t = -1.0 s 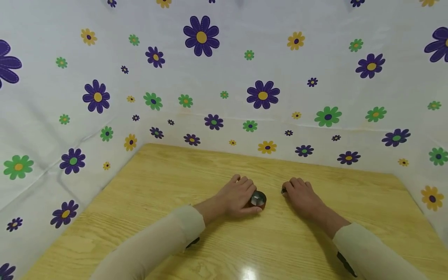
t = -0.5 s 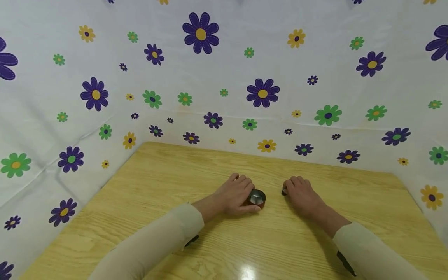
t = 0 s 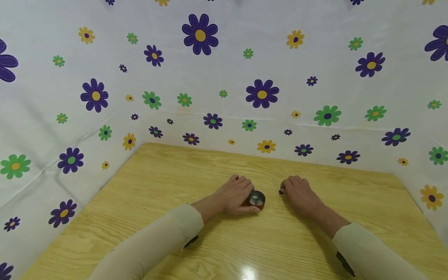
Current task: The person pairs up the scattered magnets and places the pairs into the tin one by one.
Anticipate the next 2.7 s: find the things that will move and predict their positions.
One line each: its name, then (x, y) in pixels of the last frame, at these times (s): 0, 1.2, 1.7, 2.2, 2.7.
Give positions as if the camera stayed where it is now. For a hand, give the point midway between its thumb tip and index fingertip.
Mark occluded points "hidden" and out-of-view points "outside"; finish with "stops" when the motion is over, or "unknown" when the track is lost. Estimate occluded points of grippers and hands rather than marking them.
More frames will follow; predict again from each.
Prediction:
small dark magnet pair: (281, 191) (263, 192) hidden hidden hidden
right hand: (273, 187) (254, 188) (247, 191) stops

